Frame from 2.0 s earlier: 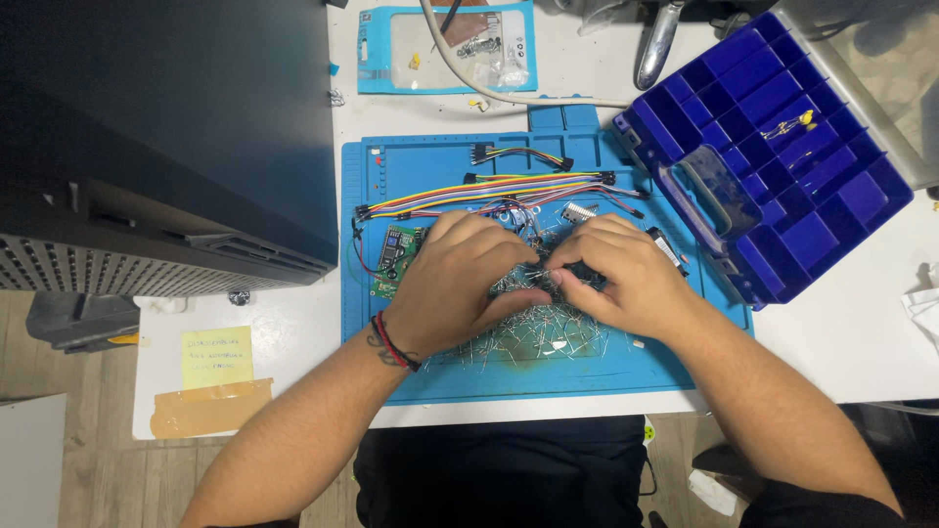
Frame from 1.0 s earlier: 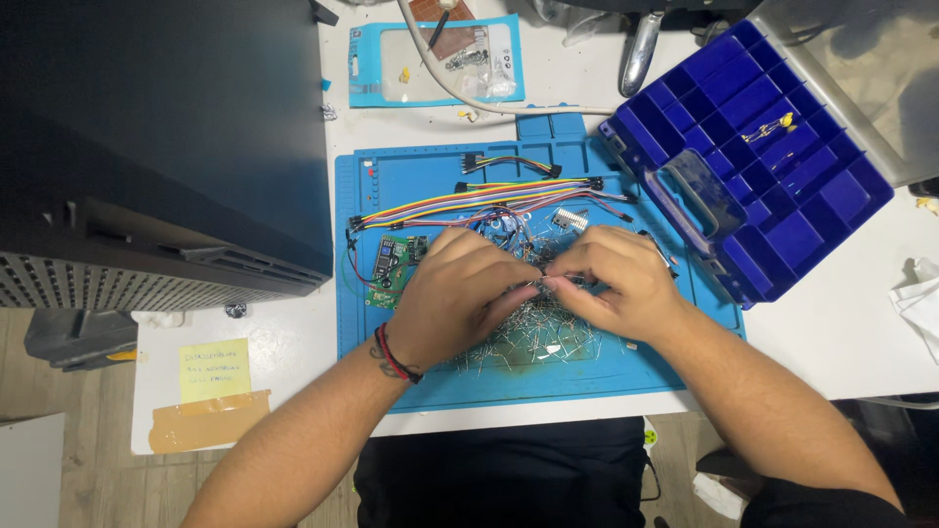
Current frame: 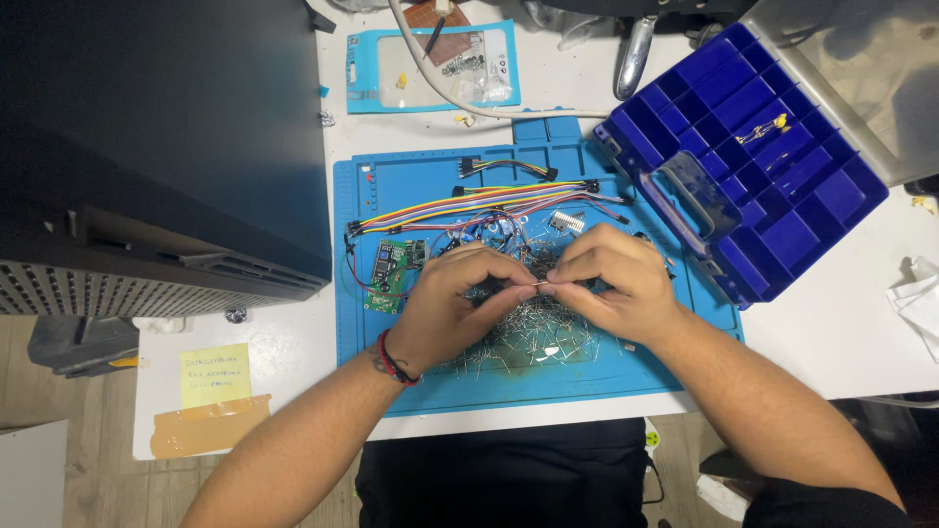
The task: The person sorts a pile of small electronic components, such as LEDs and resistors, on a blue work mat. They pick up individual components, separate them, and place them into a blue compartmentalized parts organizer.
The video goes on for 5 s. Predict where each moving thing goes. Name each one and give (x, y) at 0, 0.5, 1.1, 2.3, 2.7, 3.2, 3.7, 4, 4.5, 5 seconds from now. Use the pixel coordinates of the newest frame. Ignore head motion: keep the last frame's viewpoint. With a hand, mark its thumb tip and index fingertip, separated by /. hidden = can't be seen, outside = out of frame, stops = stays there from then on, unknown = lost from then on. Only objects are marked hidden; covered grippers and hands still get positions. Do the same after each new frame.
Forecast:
right hand: (543, 277)/(550, 279) (545, 278)/(554, 289) (541, 282)/(544, 285) (541, 276)/(546, 279) (539, 280)/(543, 282) (543, 281)/(547, 287) (545, 283)/(550, 289) (543, 285)/(548, 290) (538, 285)/(543, 287) (629, 217)/(637, 231)

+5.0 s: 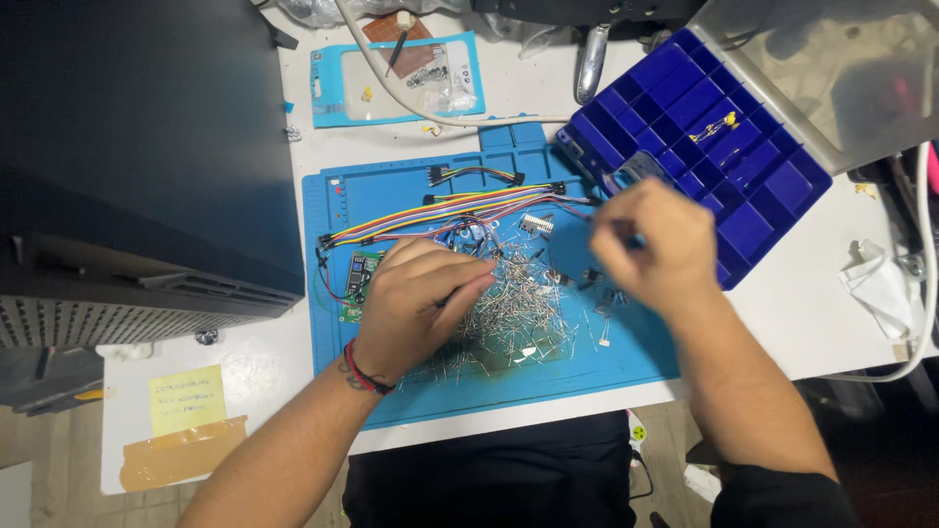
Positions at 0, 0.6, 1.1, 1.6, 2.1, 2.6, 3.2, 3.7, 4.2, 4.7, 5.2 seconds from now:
small black component with wire leads: hidden hidden hidden hidden hidden hidden (501, 288) (508, 284) (503, 278) (485, 272) (493, 278)
left hand: (490, 279)/(496, 268) (499, 284)/(498, 279) (502, 286)/(500, 281) (483, 271)/(485, 266) (471, 301)/(481, 276) (472, 292)/(467, 290) (500, 296)/(504, 277) (497, 290)/(503, 280) (487, 278)/(496, 282) (474, 274)/(473, 273) (486, 285)/(488, 270)
right hand: (592, 216)/(600, 229) (786, 133)/(780, 125) (795, 115)/(782, 118) (613, 212)/(611, 222) (507, 308)/(501, 279) (505, 285)/(509, 289) (507, 287)/(502, 294) (515, 286)/(509, 290) (507, 276)/(506, 280) (492, 268)/(493, 270) (497, 274)/(499, 274)

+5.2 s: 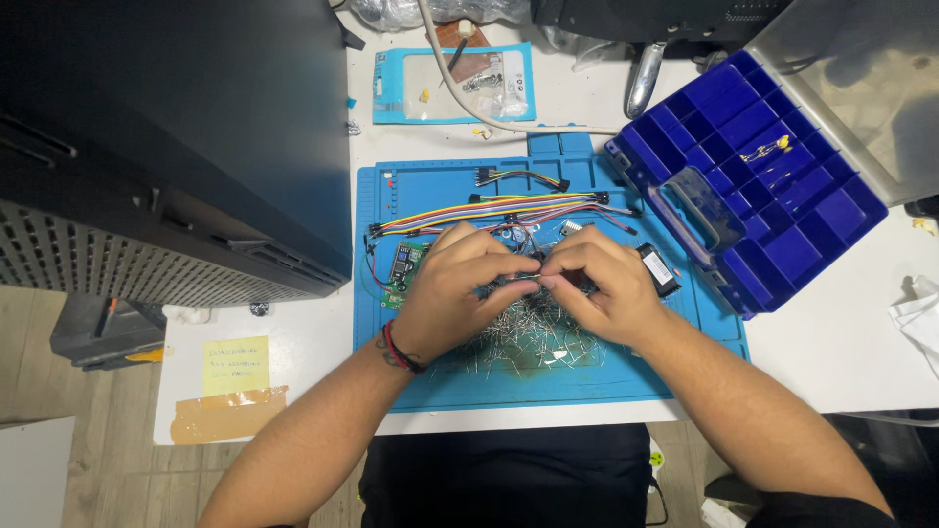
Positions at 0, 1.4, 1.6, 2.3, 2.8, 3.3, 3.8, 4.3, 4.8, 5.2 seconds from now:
left hand: (532, 282)/(535, 267) (533, 281)/(532, 275) (533, 279)/(531, 279) (533, 283)/(536, 287) (535, 282)/(533, 283) (535, 281)/(542, 273) (534, 287)/(546, 283) (533, 284)/(546, 281) (530, 281)/(541, 275) (533, 278)/(542, 269)

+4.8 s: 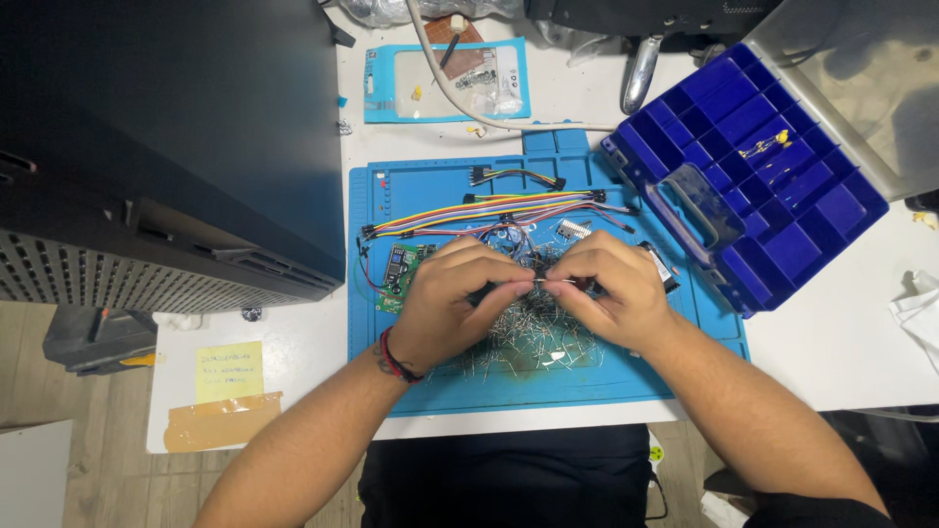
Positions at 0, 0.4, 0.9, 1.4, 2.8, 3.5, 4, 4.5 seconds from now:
right hand: (545, 278)/(548, 278) (536, 278)/(537, 277) (537, 277)/(538, 276) (538, 281)/(541, 279) (540, 288)/(548, 289) (544, 286)/(547, 287) (543, 288)/(547, 289) (526, 298)/(535, 244)

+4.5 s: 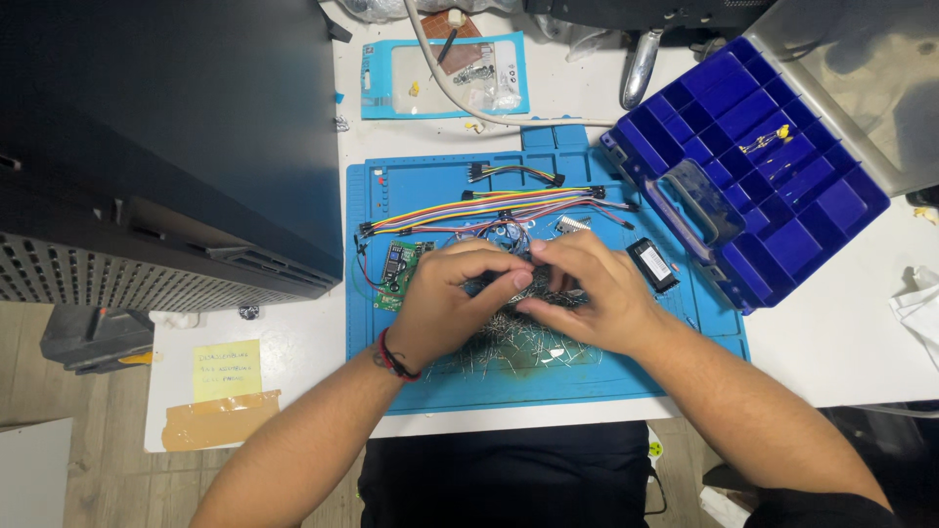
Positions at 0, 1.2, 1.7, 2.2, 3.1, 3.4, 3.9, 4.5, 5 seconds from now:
purple jumper wire: hidden hidden hidden hidden hidden (537, 256) (562, 245) (589, 260) (623, 212)
black jumper wire: hidden hidden hidden hidden hidden hidden hidden (507, 259) (489, 268)
left hand: (526, 274)/(530, 272) (522, 271)/(529, 266) (529, 280)/(531, 279) (521, 274)/(528, 263) (511, 259)/(509, 253) (513, 260)/(511, 250) (522, 266)/(522, 229) (496, 248)/(498, 236) (480, 236)/(489, 226)
right hand: (524, 295)/(533, 241) (787, 153)/(860, 110) (777, 158)/(875, 93) (586, 247)/(585, 229) (542, 263)/(538, 243) (548, 254)/(546, 253) (578, 241)/(578, 241) (639, 260)/(642, 252) (678, 205)/(681, 203)

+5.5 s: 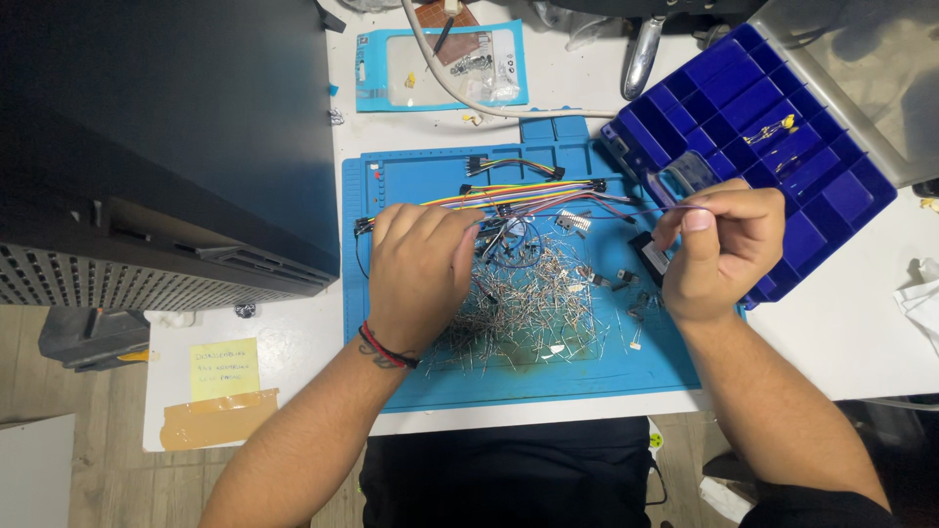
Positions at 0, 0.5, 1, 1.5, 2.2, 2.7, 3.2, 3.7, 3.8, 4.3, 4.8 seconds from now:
purple jumper wire: (646, 208) (583, 221) (645, 206) (594, 239) (566, 274) (563, 251) (561, 237) (542, 267) (538, 283) (571, 287) (562, 271)
black jumper wire: (486, 264) (489, 264) (488, 259) hidden hidden (504, 252) (479, 208) (434, 232) (440, 237) hidden hidden
left hand: (472, 227)/(479, 219) (482, 230)/(486, 217) (453, 238)/(470, 228) (509, 255)/(497, 228) (496, 244)/(492, 223) (496, 248)/(506, 238) (488, 247)/(496, 209) (410, 203)/(430, 182) (418, 207)/(437, 186) (508, 272)/(535, 263) (535, 306)/(560, 308)
right hand: (699, 205)/(705, 210) (607, 209)/(609, 207) (696, 198)/(697, 199) (626, 231)/(632, 225) (577, 271)/(580, 279) (573, 242)/(573, 241) (578, 228)/(579, 230) (550, 264)/(552, 269) (547, 284)/(550, 290) (596, 302)/(596, 320) (575, 236)/(569, 234)

